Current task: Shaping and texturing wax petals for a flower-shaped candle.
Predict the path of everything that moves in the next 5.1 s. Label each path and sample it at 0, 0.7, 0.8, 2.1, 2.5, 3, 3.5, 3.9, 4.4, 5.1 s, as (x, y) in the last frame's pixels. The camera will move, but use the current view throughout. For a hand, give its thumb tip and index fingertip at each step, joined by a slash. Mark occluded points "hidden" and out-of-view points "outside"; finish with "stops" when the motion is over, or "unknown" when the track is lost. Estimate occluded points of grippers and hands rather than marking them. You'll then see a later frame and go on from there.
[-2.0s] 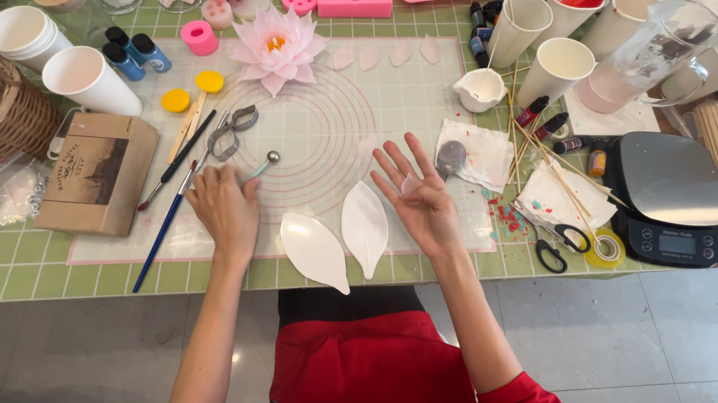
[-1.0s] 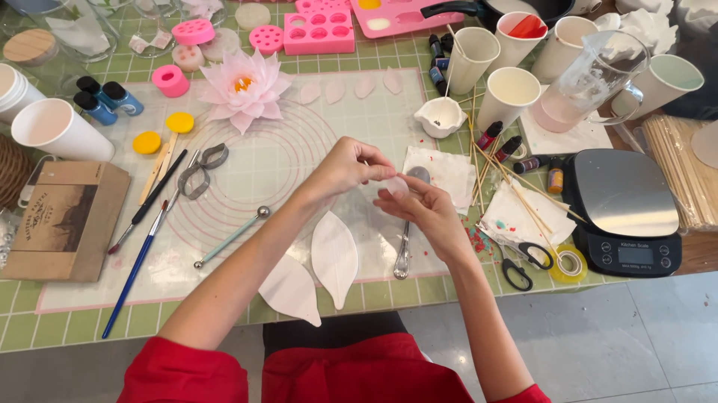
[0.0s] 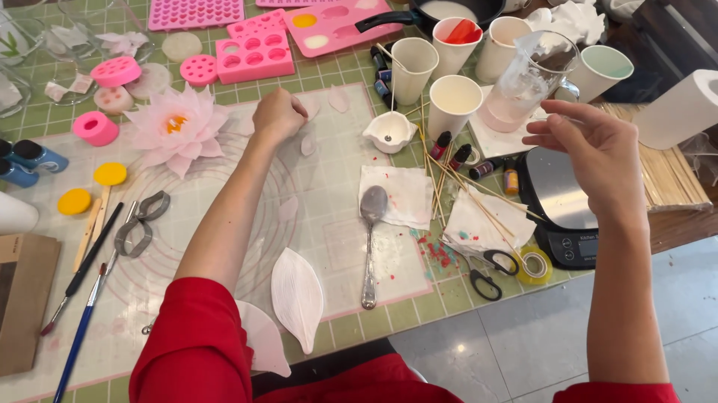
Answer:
small pale pink wax petal: (307, 144) (266, 148) (265, 150) hidden hidden hidden hidden (286, 200) stops
small glass pot with wooden handle: hidden hidden hidden (453, 77) (466, 76) (485, 57) (466, 90) (411, 187) (421, 204) (444, 203)
left hand: (305, 124)/(307, 118) (259, 138)/(246, 128) (261, 142)/(244, 135) (351, 211)/(344, 212) (340, 219)/(334, 220) (341, 241)/(335, 240) (332, 268)/(326, 263) (320, 262)/(314, 260) (314, 264)/(312, 265) (313, 219)/(317, 207)
right hand: (555, 118)/(543, 104) (554, 122)/(542, 111) (548, 121)/(535, 110) (485, 96)/(481, 104) (486, 97)/(478, 108) (521, 80)/(510, 95) (537, 116)/(516, 134) (460, 210)/(448, 218) (449, 232)/(438, 239) (482, 236)/(482, 236)

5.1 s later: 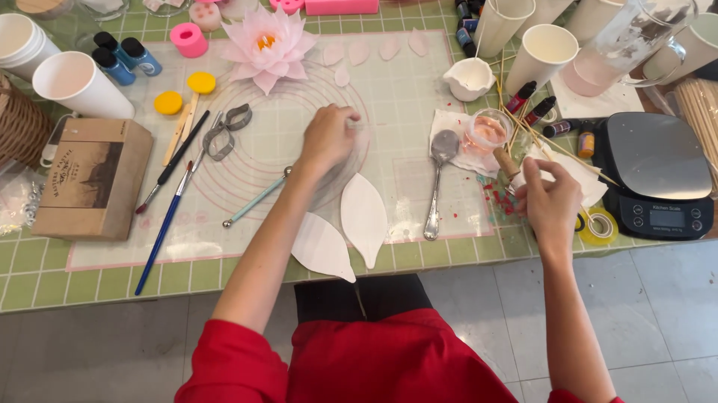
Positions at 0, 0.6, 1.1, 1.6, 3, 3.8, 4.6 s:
pale pink wax petal: (362, 142) (361, 141) (359, 139) (365, 207) (362, 238) stops
left hand: (350, 134)/(356, 123) (361, 129)/(366, 124) (361, 127)/(360, 122) (358, 193)/(360, 190) (368, 230)/(354, 224) (337, 241)/(344, 242) (340, 249)/(347, 250)
right hand: (523, 164)/(522, 168) (395, 228)/(388, 225) (413, 195)/(401, 193) (374, 217)/(366, 221) (375, 271)/(370, 257) (376, 270)/(369, 255) (375, 270)/(373, 245)

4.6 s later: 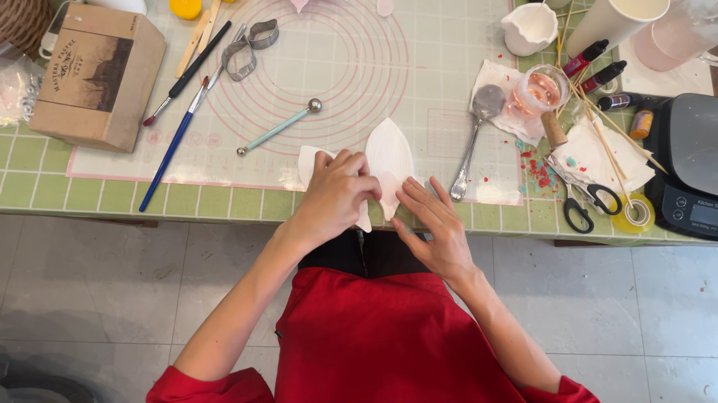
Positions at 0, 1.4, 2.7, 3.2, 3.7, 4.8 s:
white leaf-shaped veiner mold half: (314, 168) (470, 161) (584, 246) (560, 248) (545, 252) (564, 249)
left hand: (363, 193)/(371, 196) (429, 189)/(439, 190) (521, 230)/(518, 228) (567, 226)/(575, 214) (547, 222)/(544, 218) (538, 226)/(532, 224)
right hand: (396, 220)/(399, 194) (520, 182)/(505, 149) (581, 253)/(578, 237) (567, 244)/(560, 233) (549, 249)/(547, 237) (574, 246)/(559, 239)

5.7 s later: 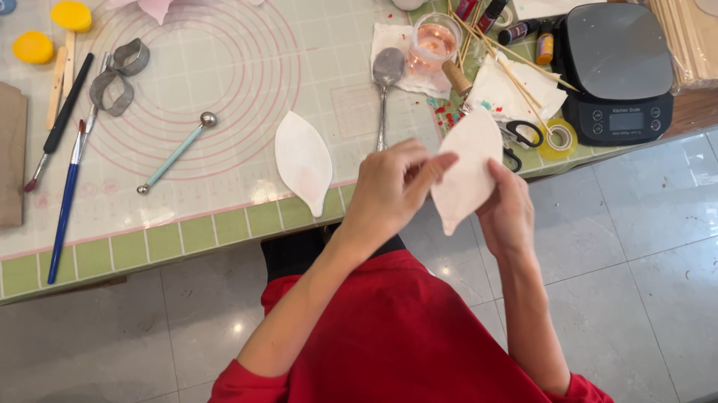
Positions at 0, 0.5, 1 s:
white leaf-shaped veiner mold half: (467, 170) (370, 133) (306, 168)
left hand: (449, 162)/(428, 169) (359, 104)/(357, 88) (285, 140)/(276, 126)
right hand: (504, 164)/(472, 156) (402, 147)/(388, 110) (331, 166)/(327, 148)

